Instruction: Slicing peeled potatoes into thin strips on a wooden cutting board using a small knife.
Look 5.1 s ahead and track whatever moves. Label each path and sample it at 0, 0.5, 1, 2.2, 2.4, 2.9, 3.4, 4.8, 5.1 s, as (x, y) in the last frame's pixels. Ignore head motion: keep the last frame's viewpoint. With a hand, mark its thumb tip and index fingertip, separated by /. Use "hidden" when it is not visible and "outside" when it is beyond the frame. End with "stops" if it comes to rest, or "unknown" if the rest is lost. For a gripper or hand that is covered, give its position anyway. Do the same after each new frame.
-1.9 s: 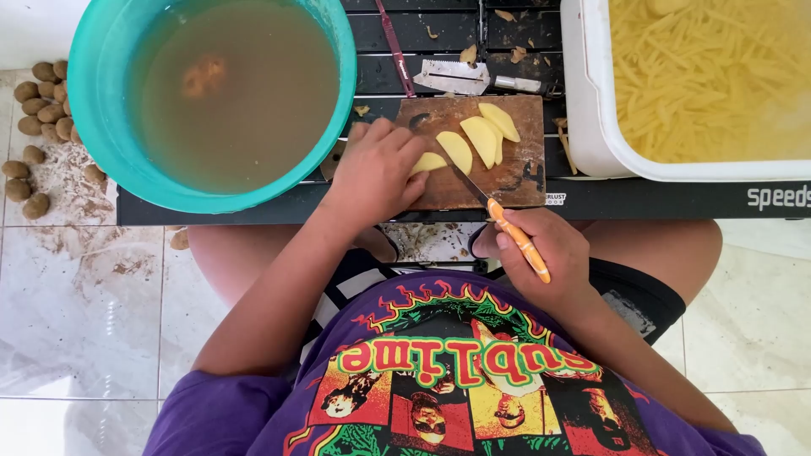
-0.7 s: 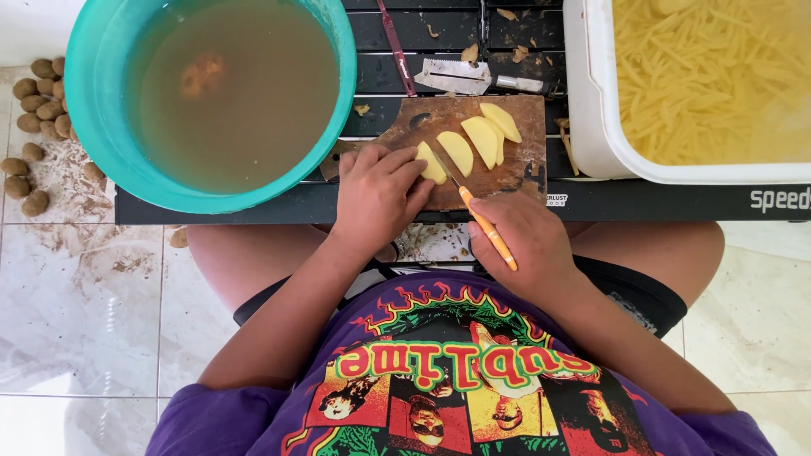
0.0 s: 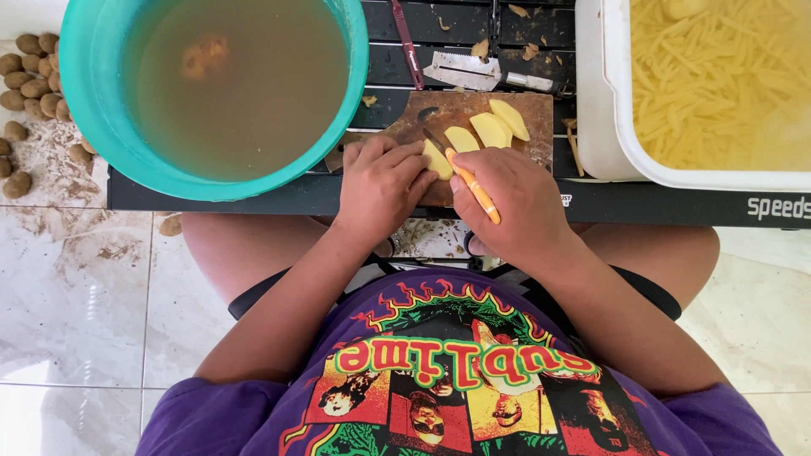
small knife with orange patterned handle: (459, 168) (463, 167) (460, 165) (500, 213) (478, 184) (460, 181) (490, 231) (458, 185) (469, 211)
right hand: (454, 181)/(451, 159) (461, 182)/(459, 159) (454, 183)/(457, 160) (501, 233)/(502, 209) (480, 210)/(482, 186) (454, 197)/(457, 177) (491, 254)/(493, 237) (454, 205)/(457, 181) (465, 236)/(469, 215)

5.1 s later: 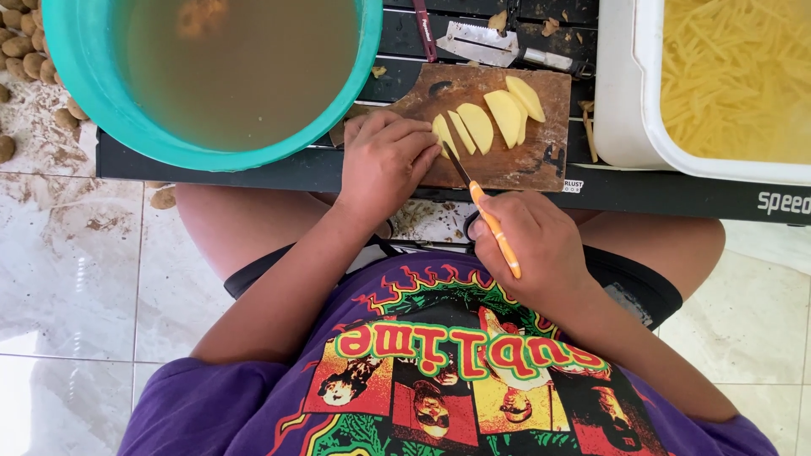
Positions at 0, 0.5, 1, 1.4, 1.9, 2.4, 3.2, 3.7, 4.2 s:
small knife with orange patterned handle: (479, 199) (521, 204) (524, 185) (504, 175) (498, 175) (493, 171) (497, 175) (504, 186) (534, 208)
left hand: (439, 138)/(437, 142) (443, 138)/(448, 132) (437, 143)/(451, 136) (443, 144)/(454, 138) (439, 145)/(450, 135) (434, 150)/(442, 124) stops
right hand: (474, 224)/(478, 203) (526, 229)/(530, 203) (536, 203)/(538, 186) (505, 201)/(514, 178) (501, 205)/(509, 177) (496, 199)/(497, 168) (502, 206)/(502, 179) (511, 220)/(511, 191) (542, 240)/(542, 213)

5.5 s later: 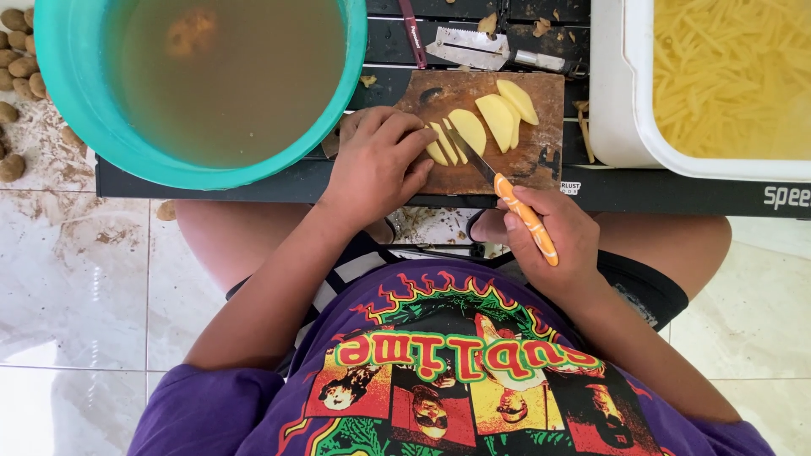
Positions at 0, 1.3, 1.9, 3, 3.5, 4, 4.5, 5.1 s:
small knife with orange patterned handle: (502, 187) (498, 202) (500, 203) (496, 194) (475, 180) (475, 186) (493, 217) (483, 204)
right hand: (509, 217)/(513, 190) (504, 238)/(505, 210) (505, 235)/(509, 206) (499, 223)/(506, 199) (477, 207)/(482, 179) (474, 215)/(477, 188) (492, 245)/(498, 222) (486, 235)/(490, 206)

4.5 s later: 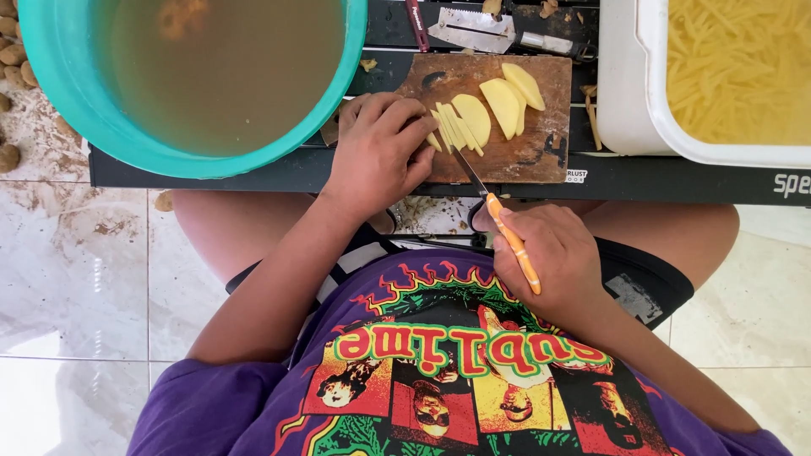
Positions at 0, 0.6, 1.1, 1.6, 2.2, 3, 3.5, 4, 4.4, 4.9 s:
small knife with orange patterned handle: (494, 209) (485, 195) (471, 186) (467, 190) (474, 207) (497, 212) (542, 193) (534, 191) (546, 168) (546, 162)
left hand: (433, 145)/(435, 127) (427, 152)/(422, 131) (425, 152)/(422, 130) (428, 150)/(432, 122) (428, 149)/(431, 133) (438, 151)/(439, 147) (436, 151)/(431, 135) stops
right hand: (493, 238)/(499, 214) (487, 228)/(491, 198) (474, 216)/(477, 190) (468, 219)/(471, 197) (478, 235)/(475, 217) (507, 243)/(501, 220) (551, 219)/(560, 190) (543, 215)/(549, 189) (568, 179)/(565, 166) (574, 168)/(567, 154)

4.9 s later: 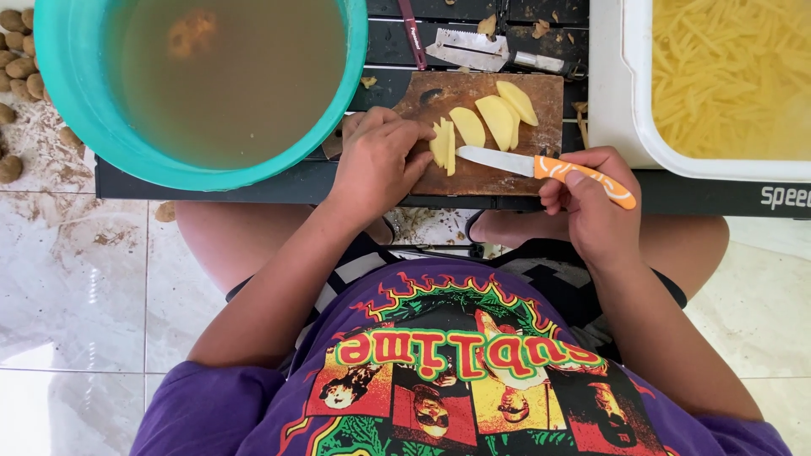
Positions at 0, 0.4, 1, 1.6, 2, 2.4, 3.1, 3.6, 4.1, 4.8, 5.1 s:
small knife with orange patterned handle: (545, 168) (544, 165) (530, 157) (532, 158) (753, 123) outside (623, 172) (489, 164) (479, 151) (479, 140) (479, 140)
peeled potato slice: (444, 144) (443, 147) (458, 147) (464, 146) (692, 49) hidden hidden hidden hidden hidden hidden
peeled potato slice: (469, 127) (469, 127) (469, 127) (469, 127) (470, 142) (470, 142) (460, 146) (451, 140) stops
left hand: (430, 152)/(430, 137) (431, 153)/(431, 134) (450, 173)/(459, 125) (444, 168)/(453, 108) (455, 156)/(476, 121) (462, 148)/(481, 121) (441, 140)/(449, 138) (450, 157)/(446, 152) (446, 155)/(443, 152) stops
right hand: (573, 174)/(565, 161) (572, 168)/(566, 154) (564, 159)/(552, 144) (577, 165)/(561, 147) outside/(802, 136) outside (626, 211)/(650, 183) (490, 190)/(494, 153) (478, 169)/(473, 140) (482, 149)/(477, 128) (479, 150)/(474, 126)

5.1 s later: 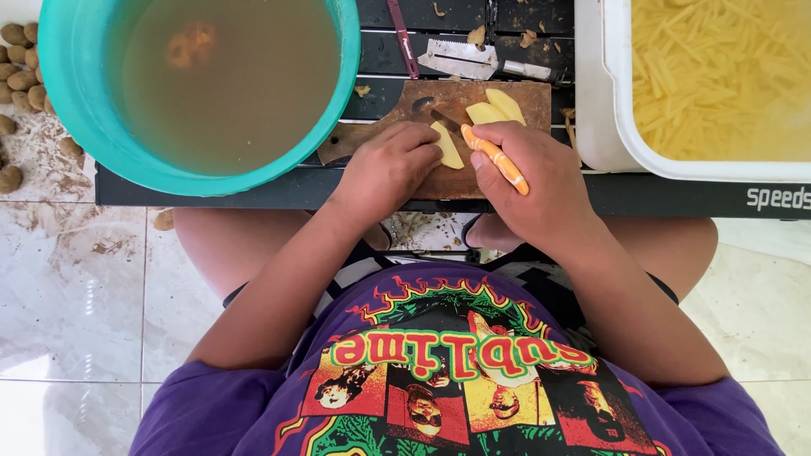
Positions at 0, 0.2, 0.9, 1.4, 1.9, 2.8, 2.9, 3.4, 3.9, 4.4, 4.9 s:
small knife with orange patterned handle: (475, 143) (476, 142) (486, 171) (518, 206) (477, 147) (499, 213) (503, 214) (511, 185) (509, 179) (472, 155) (482, 200)
left hand: (443, 153)/(434, 157) (440, 152)/(435, 157) (442, 151)/(438, 151) (443, 151)/(438, 151) (441, 151)/(439, 150) (442, 152)/(438, 149) (442, 151)/(438, 148) (445, 152)/(441, 151) (447, 152)/(442, 148) stops
right hand: (475, 153)/(470, 130) (476, 150)/(473, 129) (485, 186)/(480, 168) (519, 227)/(516, 200) (476, 158)/(473, 132) (497, 234)/(495, 215) (502, 234)/(501, 215) (511, 200)/(513, 174) (512, 197)/(515, 174) (465, 169)/(470, 150) (480, 213)/(482, 199)

